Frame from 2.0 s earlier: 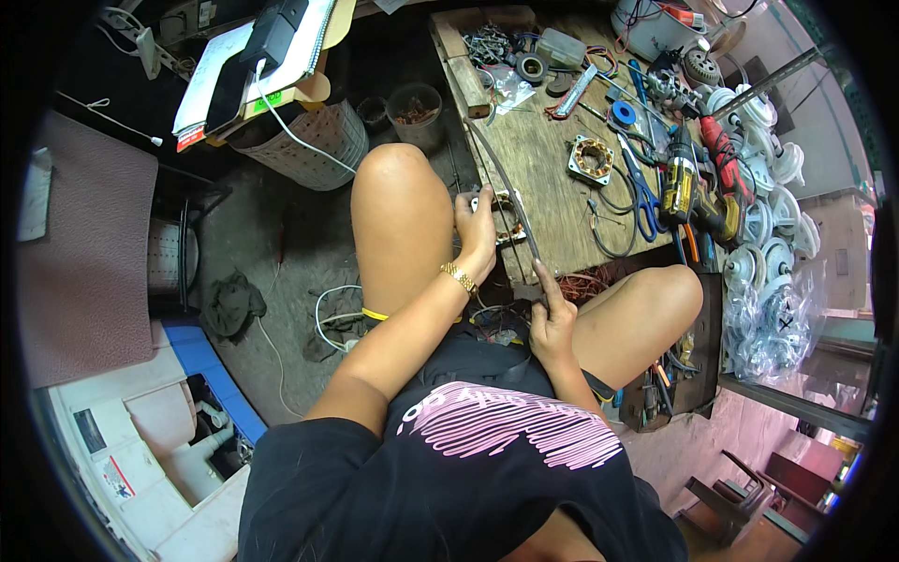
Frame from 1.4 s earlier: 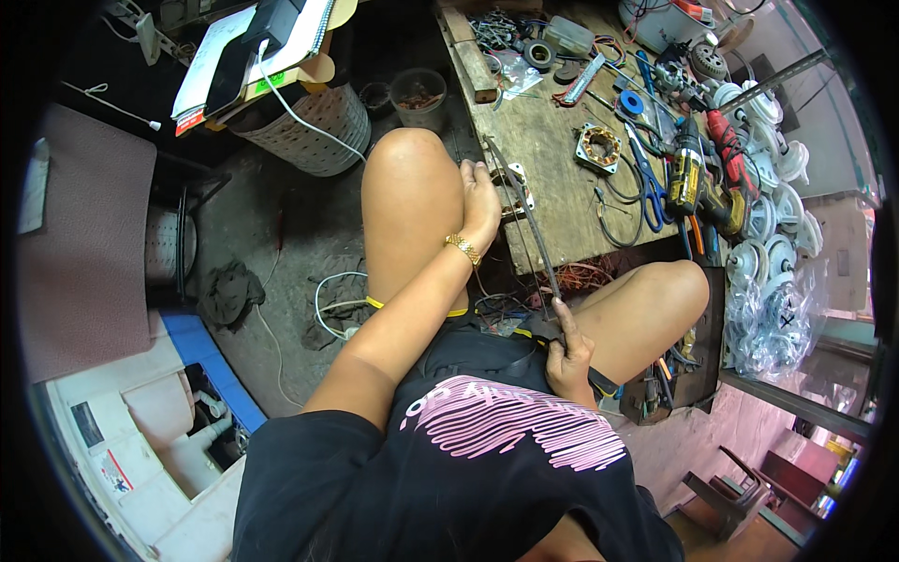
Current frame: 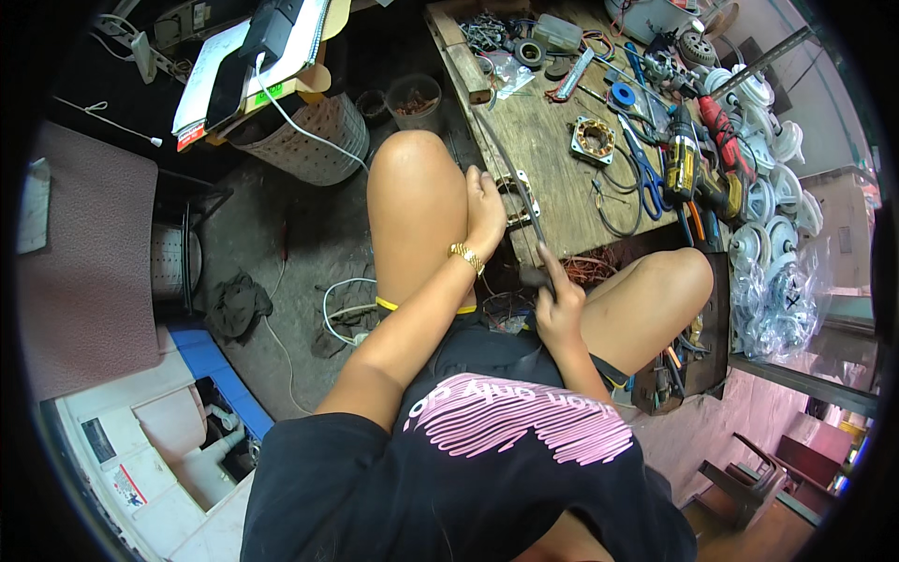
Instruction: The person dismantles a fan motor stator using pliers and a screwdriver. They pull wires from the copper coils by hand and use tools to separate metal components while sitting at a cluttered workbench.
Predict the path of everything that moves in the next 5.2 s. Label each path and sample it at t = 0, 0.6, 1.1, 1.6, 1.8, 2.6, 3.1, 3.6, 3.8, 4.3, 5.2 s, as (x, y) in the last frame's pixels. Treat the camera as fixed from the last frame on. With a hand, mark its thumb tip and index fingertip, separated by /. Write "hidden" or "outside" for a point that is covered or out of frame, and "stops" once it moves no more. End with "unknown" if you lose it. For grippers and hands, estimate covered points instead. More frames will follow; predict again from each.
square fan motor stator with copper coils: (510, 202) (511, 205) (510, 206) (512, 206) (514, 202) (507, 195) (507, 201) (507, 203) (503, 200) (518, 200) (496, 232)
hacksaw with black wrapped handle: (518, 194) (512, 194) (522, 219) (526, 225) (508, 176) (526, 222) (637, 194) (628, 174) (619, 169) (625, 184) (545, 147)
left hand: (484, 171)/(486, 179) (486, 176)/(489, 184) (484, 175)/(484, 187) (481, 173)/(483, 182) (486, 173)/(489, 183) (478, 169)/(477, 169) (475, 173)/(479, 183) (478, 175)/(482, 185) (471, 176)/(478, 189) (505, 218)/(493, 170) (491, 241)/(474, 217)
right hand: (547, 288)/(543, 242) (550, 281)/(547, 240) (552, 308)/(547, 266) (554, 316)/(549, 273) (546, 272)/(541, 228) (569, 296)/(566, 254) (642, 305)/(672, 266) (634, 297)/(661, 260) (630, 295)/(656, 258) (628, 297)/(649, 261) (564, 201)/(570, 183)

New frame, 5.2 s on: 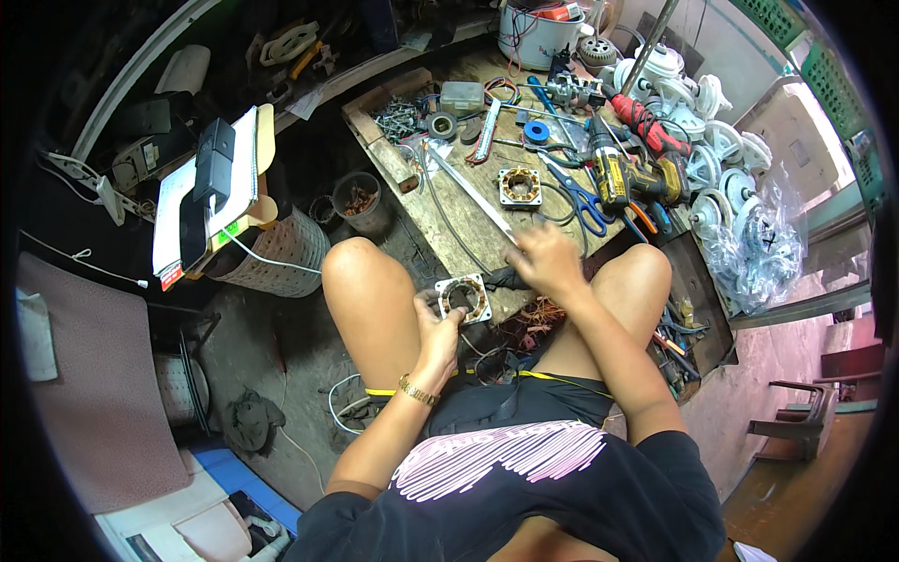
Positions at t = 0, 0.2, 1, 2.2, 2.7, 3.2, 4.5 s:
square fan motor stator with copper coils: (462, 299) (465, 293) (462, 261) (462, 273) (461, 277) (465, 277) (463, 260)
hacksaw with black wrapped handle: (471, 218) (450, 207) stops
teal-handled pliers: (560, 156) (556, 154) (493, 203) (531, 217) (503, 240) (500, 250) (504, 235)
left hand: (460, 309)/(439, 292) (455, 302)/(452, 279) (456, 263)/(452, 239) (446, 271)/(446, 246) (447, 271)/(444, 248) (450, 269)/(450, 252) (446, 261)/(438, 236)
right hand: (514, 253)/(515, 235) (556, 162)/(563, 154) (495, 220)/(495, 203) (540, 188)/(523, 192) (533, 252)/(510, 224) (523, 247)/(514, 227) (523, 252)/(505, 227)

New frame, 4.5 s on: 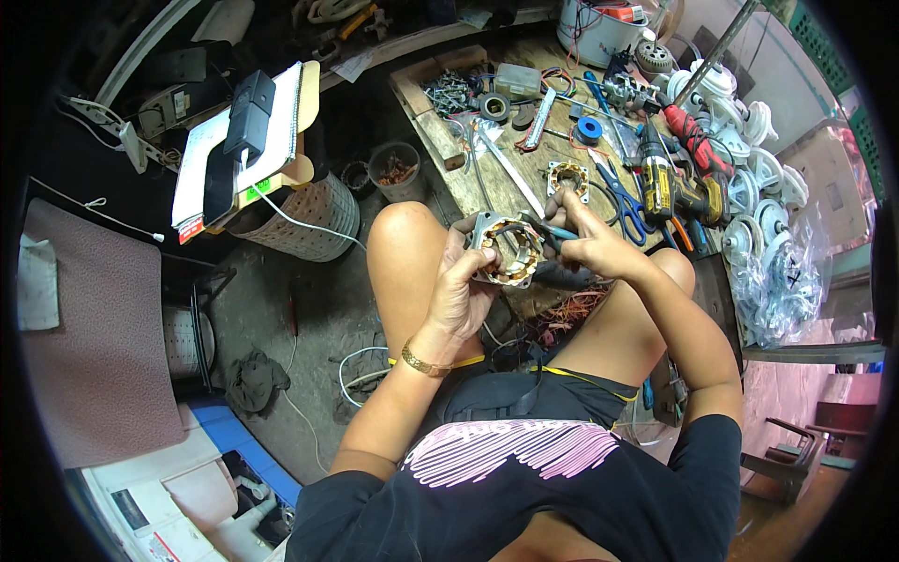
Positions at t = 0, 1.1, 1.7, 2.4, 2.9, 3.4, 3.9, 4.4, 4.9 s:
square fan motor stator with copper coils: (506, 250) (520, 248) (524, 267) (521, 275) (490, 257) (479, 230) (504, 224) (505, 233) (515, 235)
hacksaw with black wrapped handle: (503, 191) (503, 191) (503, 191) (503, 191) (512, 204) (550, 196) (545, 209) (572, 223) (574, 253)
teal-handled pliers: (551, 230) (594, 152) stops
left hand: (489, 250)/(482, 221) (498, 235)/(497, 222) (505, 249)/(512, 232) (510, 266)/(503, 250) (474, 254)/(476, 240) (462, 232)/(465, 215) (508, 215)/(495, 201) (488, 224)/(463, 208) (506, 262)/(501, 203)
right hand: (566, 251)/(551, 221) (551, 208)/(561, 213) (556, 219)/(561, 227) (631, 152)/(636, 152) (555, 288)/(551, 254) (589, 255)/(591, 235) (584, 250)/(583, 248) (607, 288)/(607, 277) (609, 329)/(578, 326)

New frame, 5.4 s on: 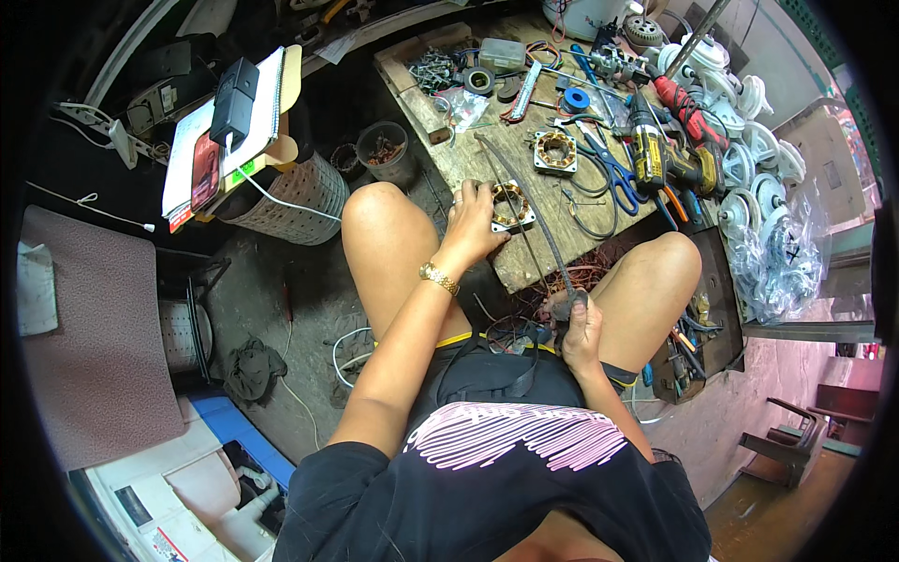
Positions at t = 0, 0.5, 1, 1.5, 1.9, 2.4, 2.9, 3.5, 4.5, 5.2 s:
hacksaw with black wrapped handle: (534, 222) (530, 221) (525, 217) (517, 216) (507, 205) (505, 196) (497, 208) (487, 171) (509, 215) (514, 197)
left hand: (502, 237)/(489, 185) (506, 236)/(490, 183) (506, 235)/(490, 186) (505, 235)/(489, 185) (506, 233)/(489, 187) (509, 235)/(489, 189) (503, 223)/(486, 180) (505, 226)/(488, 182) (508, 226)/(491, 180) (496, 190)/(483, 177)
right hand: (578, 300)/(555, 304) (573, 302)/(555, 304) (569, 302)/(554, 306) (557, 310)/(543, 309) (550, 285)/(541, 295) (545, 264)/(542, 282) (555, 267)/(554, 259) (537, 243)/(530, 210) (555, 284)/(553, 252) (544, 266)/(546, 236)

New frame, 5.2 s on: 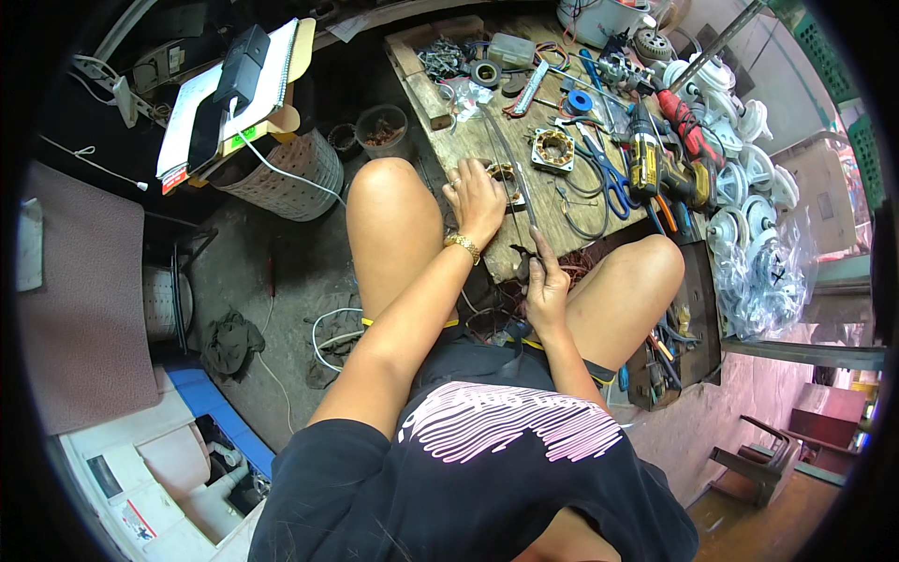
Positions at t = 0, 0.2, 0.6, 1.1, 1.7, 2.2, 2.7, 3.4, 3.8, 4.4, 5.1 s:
hacksaw with black wrapped handle: (515, 183) (516, 195) (511, 181) (514, 186) (525, 221) (511, 161) (512, 181) (524, 190) (530, 212) (517, 164) (526, 163)
right hand: (533, 259)/(538, 229) (533, 276)/(536, 243) (534, 259)/(535, 226) (531, 266)/(534, 233) (542, 307)/(548, 274) (529, 230)/(532, 199) (534, 254)/(534, 225) (543, 260)/(545, 231) (548, 287)/(552, 256) (532, 235)/(534, 206) (564, 208)/(562, 184)

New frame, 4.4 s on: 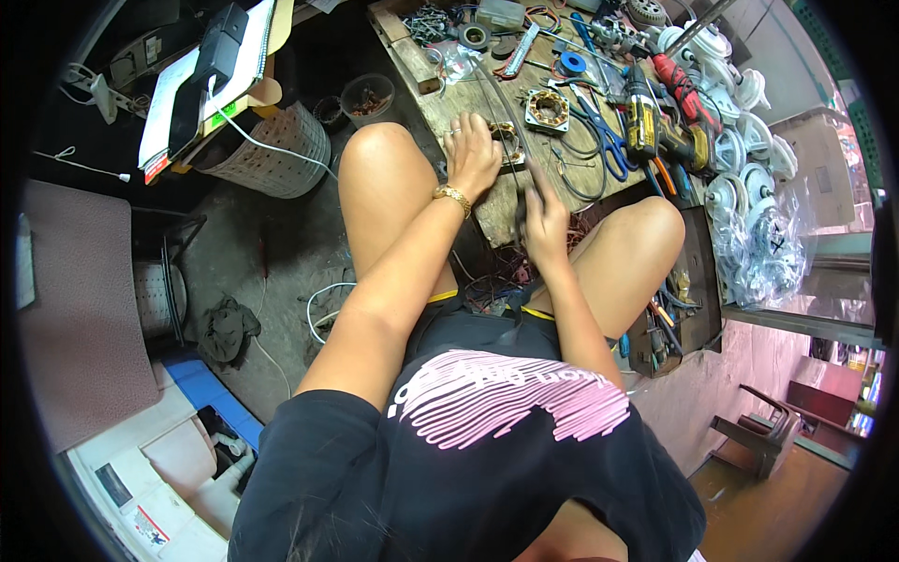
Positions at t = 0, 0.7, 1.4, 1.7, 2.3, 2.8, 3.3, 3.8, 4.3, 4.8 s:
square fan motor stator with copper coils: (500, 146) (503, 153) (498, 150) (501, 179) (503, 183) (510, 183) stops
hacksaw with black wrapped handle: (511, 126) (521, 124) (567, 102) (584, 115) (560, 157) (533, 167) (526, 174) (516, 153) (524, 182) (517, 156)
left hand: (493, 144)/(481, 128) (488, 150)/(485, 132) (483, 145)/(475, 133) (471, 173)/(458, 148) (510, 214)/(480, 156) (511, 216)/(482, 170) (505, 214)/(488, 167) (506, 208)/(489, 163) stops
right hand: (529, 199)/(530, 169) (563, 169)/(559, 145) (607, 172)/(601, 140) (633, 199)/(629, 164) (597, 238)/(591, 207) (570, 249)/(568, 221) (564, 253)/(566, 224) (546, 224)/(544, 197) (557, 256)/(553, 230) (560, 223)/(555, 198)

